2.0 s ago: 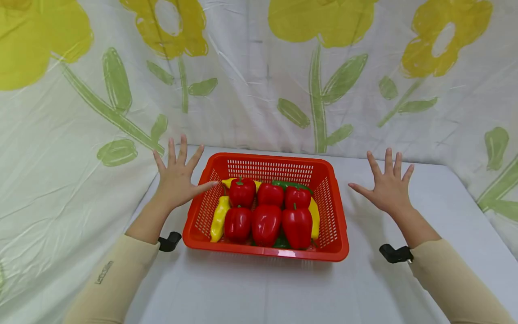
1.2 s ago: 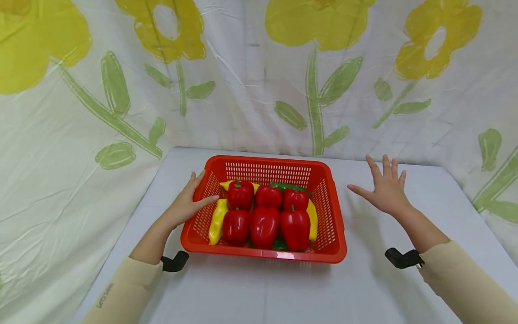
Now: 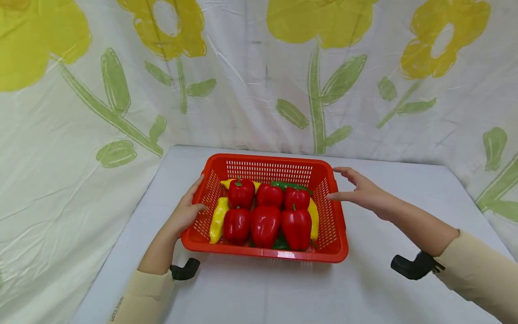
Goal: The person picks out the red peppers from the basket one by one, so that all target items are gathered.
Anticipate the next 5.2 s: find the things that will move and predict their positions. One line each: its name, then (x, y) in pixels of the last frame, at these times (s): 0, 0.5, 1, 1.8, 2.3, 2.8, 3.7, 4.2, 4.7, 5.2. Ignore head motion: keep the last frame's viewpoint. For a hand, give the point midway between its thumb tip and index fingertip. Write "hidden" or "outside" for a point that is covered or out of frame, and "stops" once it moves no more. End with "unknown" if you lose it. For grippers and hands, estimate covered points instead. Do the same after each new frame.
red bell pepper: (296, 228) (296, 228) (296, 228) (297, 230) (297, 231) (298, 230) (298, 228) (303, 222) (301, 220) (303, 210)
right hand: (328, 183) (309, 194) (297, 207) (284, 221) (282, 223) (282, 223) (284, 220) (291, 210) (291, 209) (295, 196)

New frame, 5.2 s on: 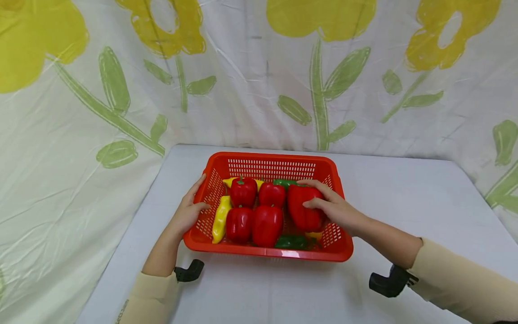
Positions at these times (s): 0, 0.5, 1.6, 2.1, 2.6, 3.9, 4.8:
red bell pepper: (306, 209) (316, 207) (352, 190) (365, 180) (361, 178) (350, 181) (350, 184)
right hand: (298, 194) (305, 194) (344, 185) (358, 175) (356, 171) (345, 172) (346, 175)

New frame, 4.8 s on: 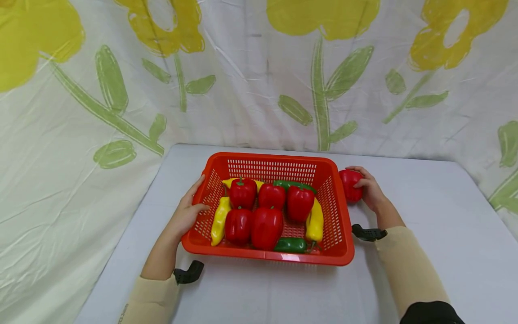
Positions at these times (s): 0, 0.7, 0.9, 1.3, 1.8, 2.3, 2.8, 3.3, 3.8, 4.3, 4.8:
right hand: (347, 176) (349, 175) (349, 174) (350, 172) (355, 166) (356, 160) (348, 160) (339, 164) (328, 170) (323, 175) (313, 184)

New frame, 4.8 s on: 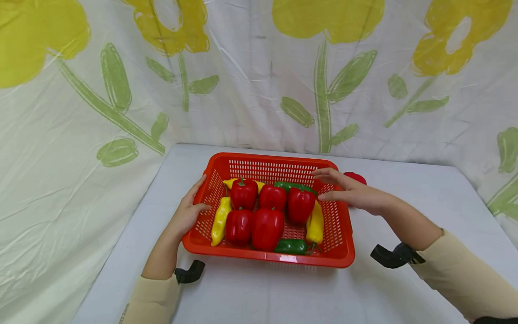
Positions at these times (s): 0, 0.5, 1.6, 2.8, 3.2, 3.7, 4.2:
red bell pepper: (268, 229) (268, 229) (268, 229) (269, 230) (270, 230) (275, 231) (278, 233)
right hand: (314, 186) (303, 194) (273, 218) (257, 226) (252, 228) (255, 231) (258, 236)

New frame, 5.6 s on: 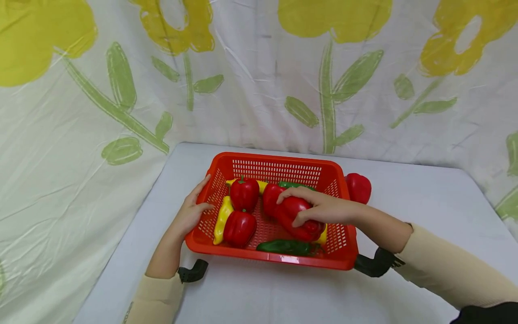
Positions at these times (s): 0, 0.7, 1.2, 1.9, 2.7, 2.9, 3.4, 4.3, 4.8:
red bell pepper: (299, 219) (307, 218) (324, 217) (348, 209) (363, 199) (369, 197) (384, 187) (400, 174) (400, 177)
right hand: (282, 213) (291, 211) (311, 209) (340, 198) (358, 188) (364, 186) (379, 176) (400, 161) (401, 163)

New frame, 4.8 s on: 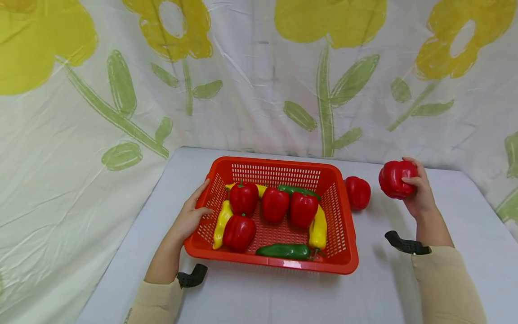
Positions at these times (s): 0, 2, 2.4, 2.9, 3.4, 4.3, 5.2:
red bell pepper: (398, 179) (389, 194) stops
right hand: (399, 166) (393, 179) (393, 180) (392, 180) (397, 173) (395, 158) (357, 152)

